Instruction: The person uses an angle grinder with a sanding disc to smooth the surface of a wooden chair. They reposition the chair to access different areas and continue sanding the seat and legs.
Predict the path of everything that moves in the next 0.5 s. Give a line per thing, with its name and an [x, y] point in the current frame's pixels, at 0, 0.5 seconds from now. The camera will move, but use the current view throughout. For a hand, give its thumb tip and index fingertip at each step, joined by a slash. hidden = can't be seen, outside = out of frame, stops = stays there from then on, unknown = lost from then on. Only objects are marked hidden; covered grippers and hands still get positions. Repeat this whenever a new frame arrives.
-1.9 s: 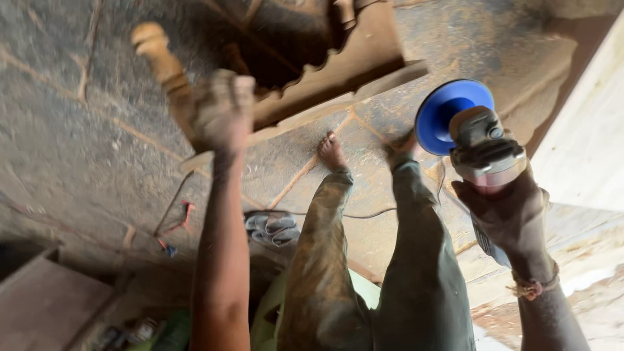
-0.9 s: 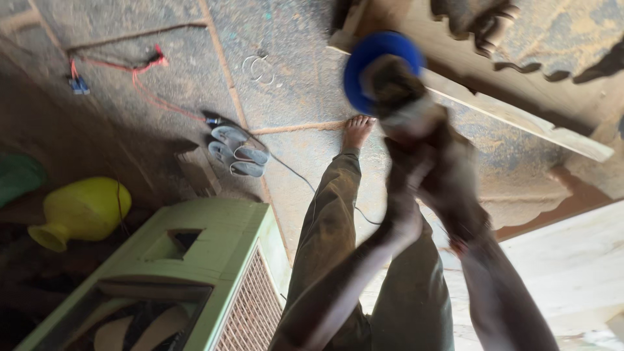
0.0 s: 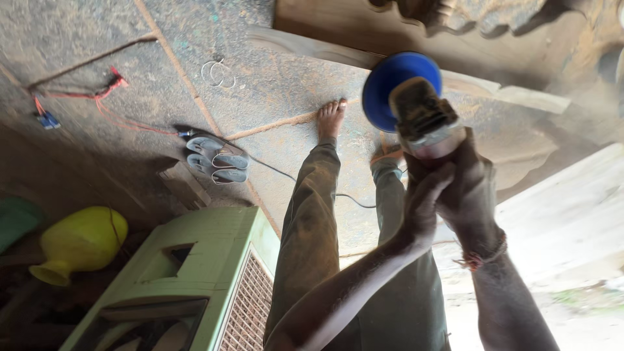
red angle grinder with blue sanding disc: [431, 135] [569, 149]
left hand: [449, 172]/[428, 139] [583, 186]/[549, 157]
right hand: [415, 153]/[443, 136] [536, 166]/[571, 148]

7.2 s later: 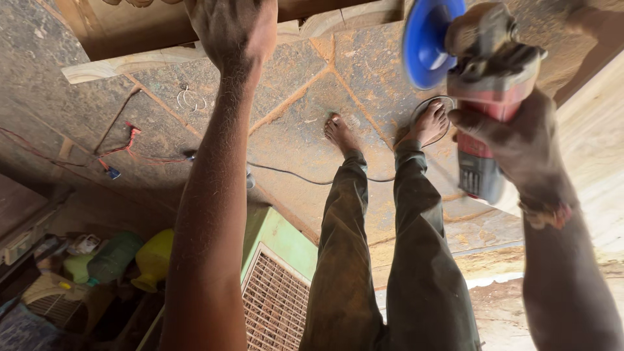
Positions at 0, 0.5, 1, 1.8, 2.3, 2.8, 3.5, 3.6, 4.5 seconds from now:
red angle grinder with blue sanding disc: [492, 88] [483, 83] [489, 90] [487, 77] [453, 73] [478, 64] [387, 83] [397, 79] [475, 75]
carved wooden chair: [175, 27] [172, 26] [180, 21] [176, 21] [176, 20] [273, 1] [180, 12] [181, 11] outside
right hand: [456, 115]/[469, 95] [445, 107]/[483, 66] [458, 111]/[466, 98] [463, 102]/[468, 95] [437, 114]/[477, 60] [460, 93]/[456, 76] [384, 121]/[418, 68] [390, 117]/[421, 70] [458, 107]/[454, 84]

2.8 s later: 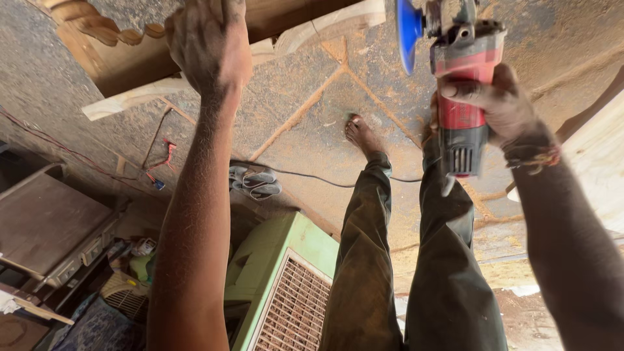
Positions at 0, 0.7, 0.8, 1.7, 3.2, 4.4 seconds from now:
red angle grinder with blue sanding disc: [465, 62] [365, 96] [374, 91] [461, 75] [438, 61] [438, 57]
carved wooden chair: [255, 23] [171, 46] [172, 45] [244, 15] [232, 5] [239, 9]
left hand: outside outside outside outside outside/[211, 5] outside/[205, 6]
right hand: [448, 94]/[445, 76] [366, 133]/[393, 78] [371, 129]/[397, 79] [445, 110]/[441, 85] [418, 117]/[429, 65] [430, 78]/[420, 71]

